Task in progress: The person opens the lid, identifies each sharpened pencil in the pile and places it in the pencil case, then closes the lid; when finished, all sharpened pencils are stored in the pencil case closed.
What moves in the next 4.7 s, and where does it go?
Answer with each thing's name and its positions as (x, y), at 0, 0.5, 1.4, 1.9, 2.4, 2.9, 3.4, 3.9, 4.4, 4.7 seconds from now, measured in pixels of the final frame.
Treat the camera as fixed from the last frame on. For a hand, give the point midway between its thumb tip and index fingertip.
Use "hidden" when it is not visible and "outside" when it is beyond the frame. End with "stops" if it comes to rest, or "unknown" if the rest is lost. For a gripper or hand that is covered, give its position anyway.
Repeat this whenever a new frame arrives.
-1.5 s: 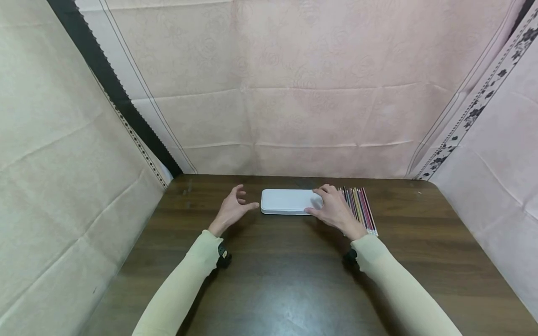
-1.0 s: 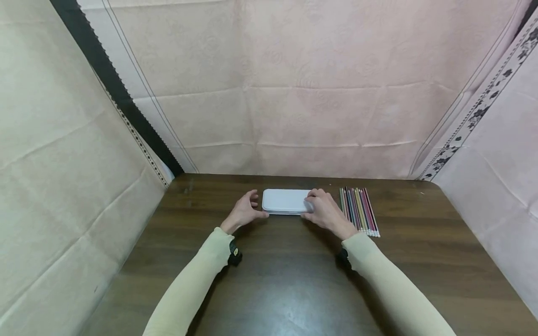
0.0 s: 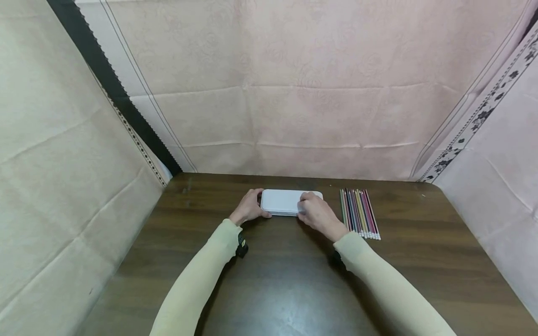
right hand: (297, 211) (295, 213) (295, 210) (309, 197) (315, 184) (317, 178) (317, 178) (318, 180) (331, 185) (345, 193)

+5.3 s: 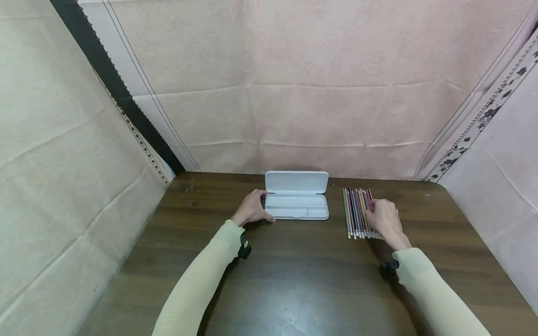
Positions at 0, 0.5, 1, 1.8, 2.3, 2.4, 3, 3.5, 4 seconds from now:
red pencil: (368, 196) (368, 196) (371, 206) (371, 207) (371, 208) (370, 209) (353, 205) (332, 204) (310, 200)
right hand: (368, 212) (373, 222) (376, 222) (373, 220) (371, 220) (370, 219) (354, 211) (337, 208) (317, 203)

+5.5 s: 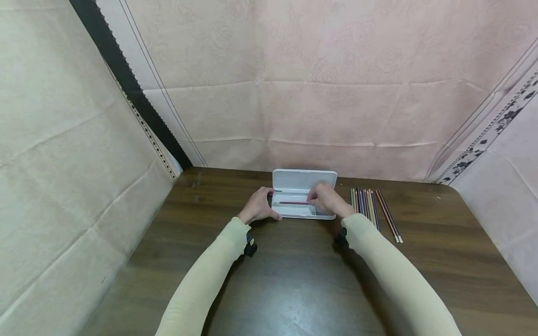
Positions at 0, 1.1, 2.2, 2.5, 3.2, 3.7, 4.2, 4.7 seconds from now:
right hand: (306, 203) (306, 201) (345, 201) (356, 205) (374, 215) (377, 220) (379, 223) (379, 225)

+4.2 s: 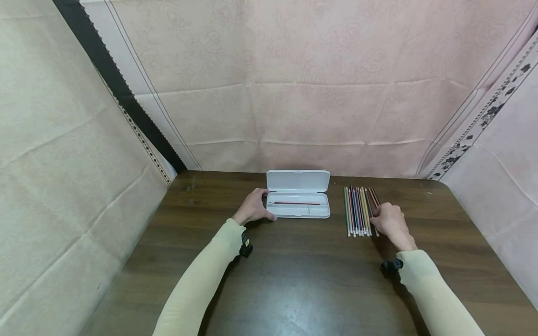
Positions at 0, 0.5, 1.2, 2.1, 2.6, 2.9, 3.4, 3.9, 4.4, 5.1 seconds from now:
white and dark striped pencil: (372, 211) (372, 210) (367, 204) (324, 198) (306, 199) (301, 199) stops
right hand: (372, 220) (372, 222) (367, 213) (335, 205) (315, 202) (309, 202) (305, 200) (305, 200) (305, 202) (309, 197)

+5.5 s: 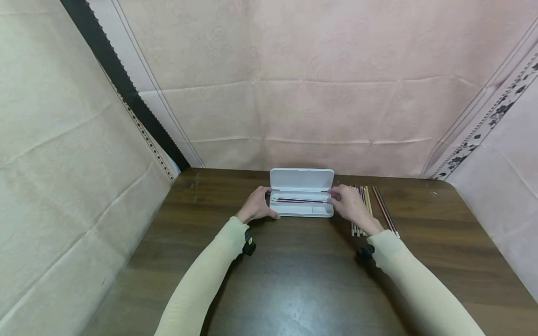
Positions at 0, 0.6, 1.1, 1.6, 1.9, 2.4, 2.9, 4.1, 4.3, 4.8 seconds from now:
yellow pencil: (368, 202) (368, 202) (368, 202) (368, 202) (371, 203) (370, 204) (369, 203) (353, 201) (347, 200) (326, 197)
right hand: (327, 197) (347, 202) (362, 212) (371, 219) (371, 220) (370, 219) (368, 220) (355, 211) (351, 209) (333, 205)

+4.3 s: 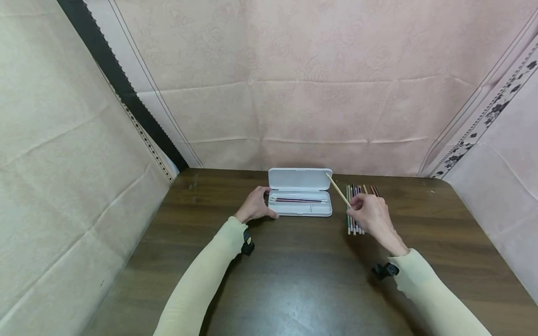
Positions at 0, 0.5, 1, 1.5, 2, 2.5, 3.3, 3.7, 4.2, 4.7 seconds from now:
yellow pencil: (345, 199) (324, 196) (309, 195) (302, 195) (299, 195) (298, 197) stops
right hand: (349, 208) (331, 204) (317, 199) (310, 196) (307, 196) (306, 197) (305, 197) (311, 193) (324, 195) (338, 202)

